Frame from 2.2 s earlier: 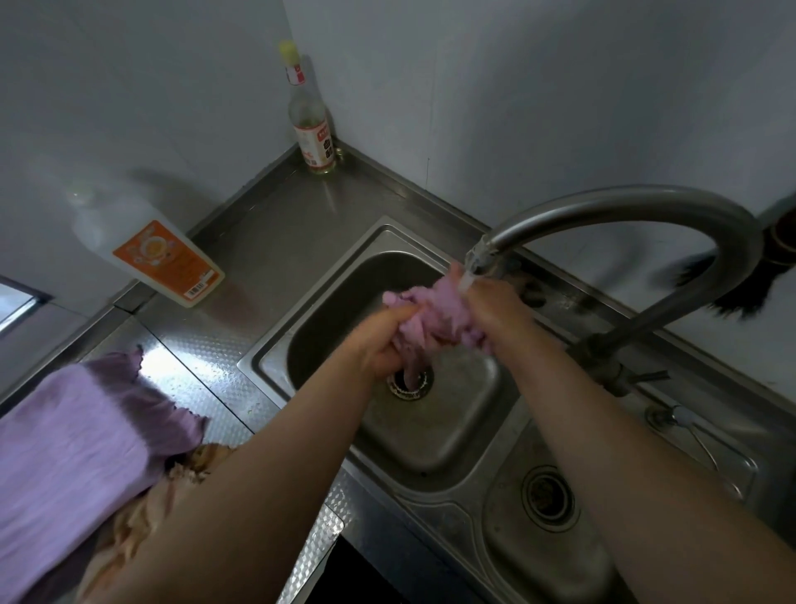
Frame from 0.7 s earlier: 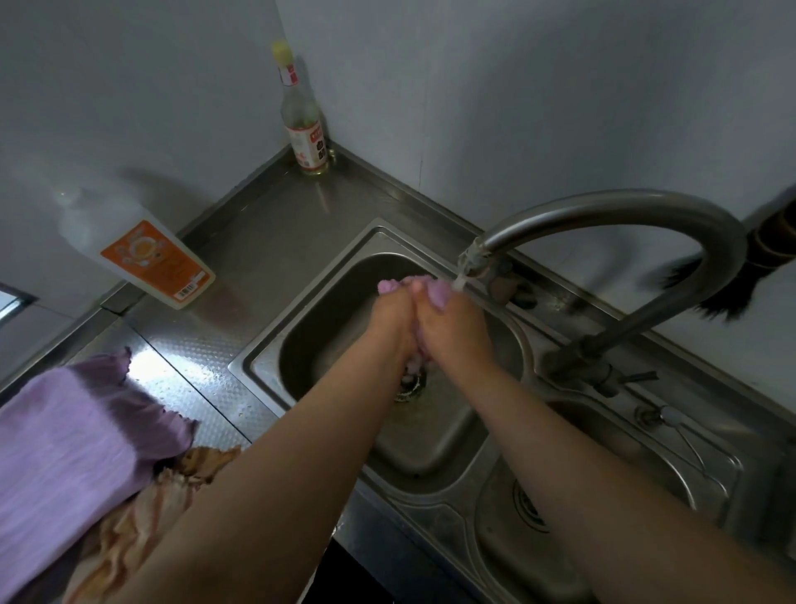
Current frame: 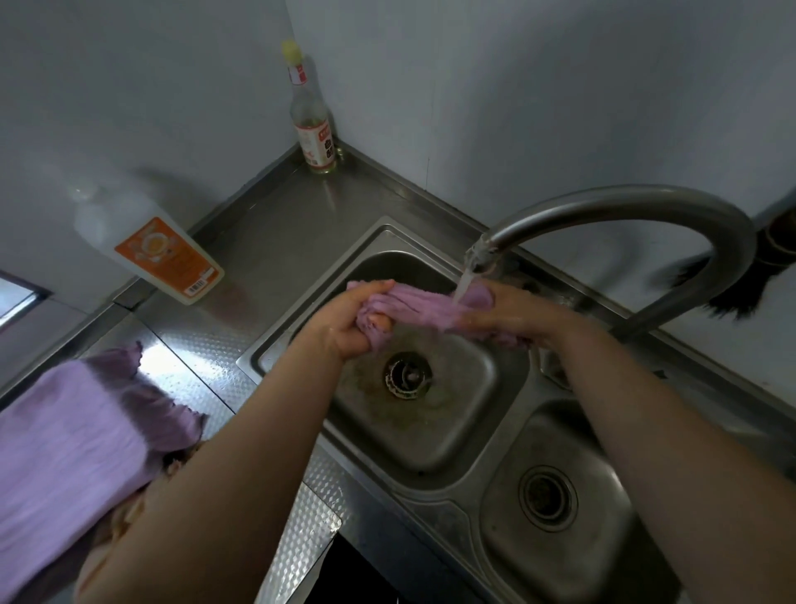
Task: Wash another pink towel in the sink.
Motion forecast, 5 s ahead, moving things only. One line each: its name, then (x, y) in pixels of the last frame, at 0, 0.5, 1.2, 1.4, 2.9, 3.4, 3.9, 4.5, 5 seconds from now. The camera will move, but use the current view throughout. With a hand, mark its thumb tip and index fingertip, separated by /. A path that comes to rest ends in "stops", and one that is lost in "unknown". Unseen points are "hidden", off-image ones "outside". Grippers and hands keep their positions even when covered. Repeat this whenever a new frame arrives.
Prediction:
wet pink towel: (429, 309) (442, 318) (444, 322) (448, 328) (433, 343) (436, 316) (424, 330) (446, 324) (441, 359)
left hand: (400, 286)/(394, 293) (424, 292)/(450, 320) (443, 277)/(458, 284) (441, 280)/(458, 291) (456, 272)/(458, 291) (410, 284)/(413, 291) (418, 258)/(439, 267) (435, 278)/(437, 288) (431, 275)/(451, 278)
right hand: (449, 317)/(452, 311) (464, 264)/(447, 273) (441, 269)/(442, 286) (442, 271)/(439, 295) (482, 299)/(430, 321) (458, 281)/(429, 294) (425, 253)/(421, 292) (457, 269)/(451, 283) (428, 283)/(413, 266)

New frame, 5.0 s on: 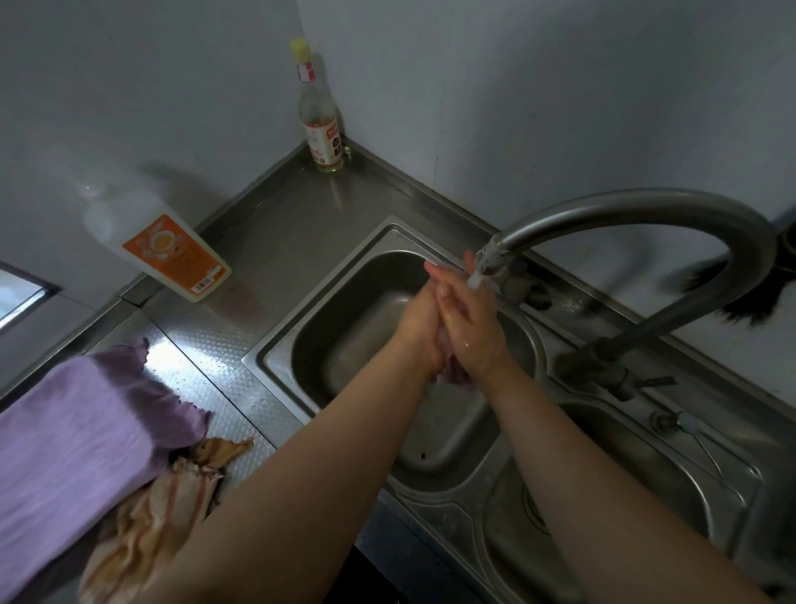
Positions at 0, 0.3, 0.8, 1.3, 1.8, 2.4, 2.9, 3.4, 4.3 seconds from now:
wet pink towel: (448, 361) (446, 368) (413, 316) (428, 309) (444, 358) (430, 316) (451, 307) (451, 369) (430, 332)
left hand: (439, 277)/(459, 280) (465, 266)/(482, 282) (387, 263)/(394, 273) (420, 290)/(440, 291) (467, 305)/(474, 319) (393, 270)/(403, 282) (416, 293)/(425, 303) (451, 275)/(458, 284) (458, 284)/(467, 316)
right hand: (436, 285)/(421, 266) (470, 261)/(461, 272) (452, 334)/(443, 318) (406, 298)/(419, 257) (460, 246)/(438, 268) (484, 321)/(465, 304) (504, 259)/(468, 290) (446, 284)/(441, 312) (466, 284)/(459, 301)

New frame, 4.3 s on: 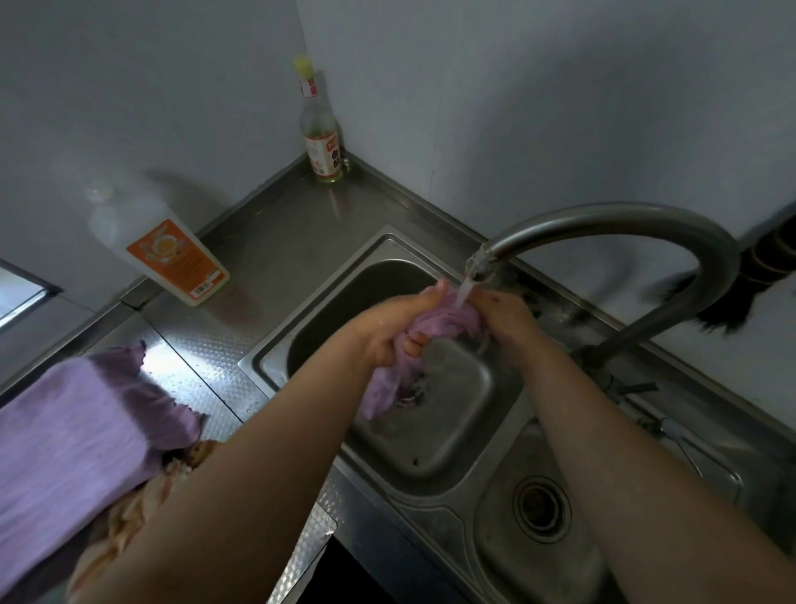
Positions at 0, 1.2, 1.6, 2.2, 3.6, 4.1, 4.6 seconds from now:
wet pink towel: (423, 336) hidden (448, 351) (436, 308) (429, 319) (445, 336) (445, 379)

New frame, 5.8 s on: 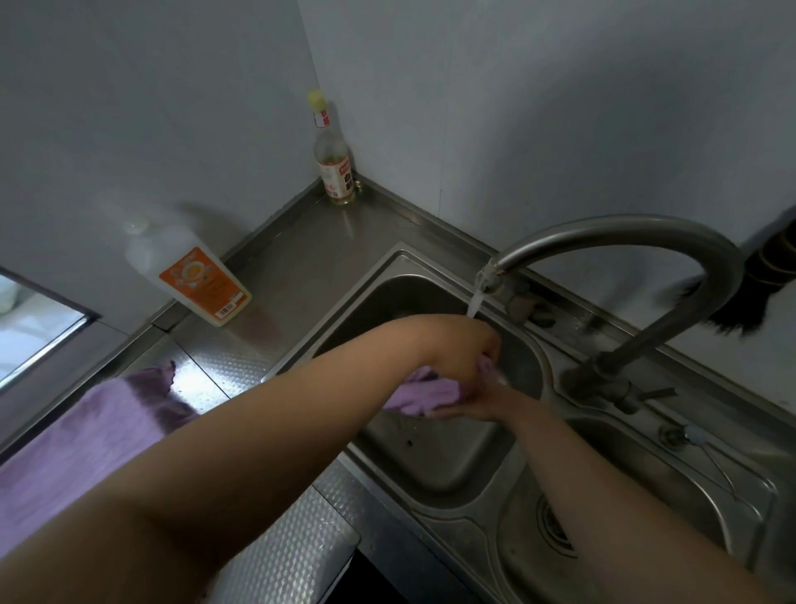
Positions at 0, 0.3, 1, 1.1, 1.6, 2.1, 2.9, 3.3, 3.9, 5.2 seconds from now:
wet pink towel: (429, 391) (458, 369) (463, 343) (463, 341) (450, 306) (469, 314) (439, 346) (454, 336) (459, 324) (462, 305)
left hand: (479, 379)/(488, 363) (463, 330)/(459, 318) (477, 291)/(496, 295) (476, 299)/(483, 298) (423, 294)/(433, 302) (467, 303)/(470, 338) (455, 342)/(461, 339) (436, 347)/(447, 341) (467, 298)/(484, 326) (472, 280)/(492, 297)

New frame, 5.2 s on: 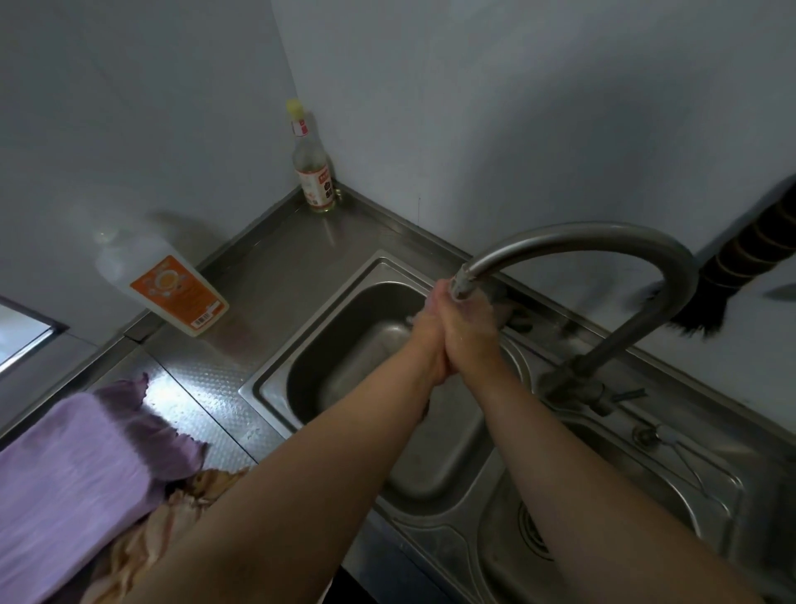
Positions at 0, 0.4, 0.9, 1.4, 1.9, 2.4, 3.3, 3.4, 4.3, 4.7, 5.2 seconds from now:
wet pink towel: (438, 311) (441, 314) (466, 347) (567, 419) (495, 418) (396, 387) (436, 388) (436, 392) (411, 460) (435, 416) (446, 372)
left hand: (448, 286)/(467, 303) (434, 314)/(451, 316) (441, 321)/(450, 350) (524, 435)/(533, 395) (403, 412)/(416, 396) (427, 362)/(457, 397) (442, 356)/(443, 334) (443, 352)/(445, 336) (462, 503)/(441, 513) (436, 438)/(417, 443) (464, 362)/(446, 343)
right hand: (433, 279)/(426, 300) (450, 288)/(450, 288) (493, 298)/(464, 317) (599, 387)/(654, 399) (529, 441)/(526, 433) (421, 418)/(418, 372) (404, 393)/(434, 400) (401, 394)/(430, 402) (415, 417)/(423, 401) (433, 403)/(437, 393) (423, 404)/(429, 394)

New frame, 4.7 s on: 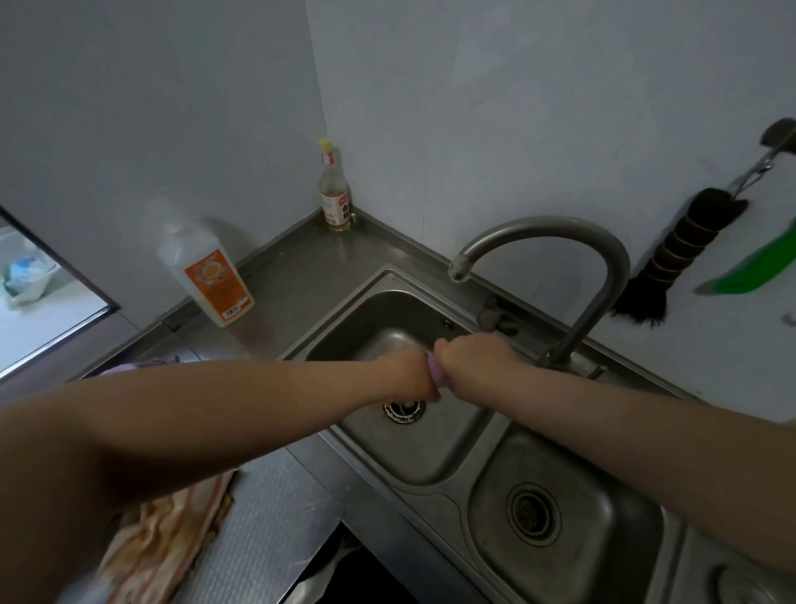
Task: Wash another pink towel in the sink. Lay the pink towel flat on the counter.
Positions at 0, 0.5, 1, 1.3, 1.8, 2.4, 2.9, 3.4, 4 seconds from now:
wet pink towel: (435, 370) (445, 330) (445, 339) (458, 362) (395, 375) (122, 430) outside outside outside
left hand: (435, 390)/(420, 394) (459, 322)/(446, 310) (462, 330)/(462, 314) (448, 368)/(444, 330) (363, 347)/(374, 359) (64, 377)/(70, 351) outside outside outside
right hand: (434, 357)/(437, 351) (426, 355)/(431, 346) (424, 358)/(448, 356) (456, 353)/(456, 356) (426, 346)/(409, 337) (207, 431)/(217, 389) outside/(23, 447) outside (97, 527)/(144, 505)

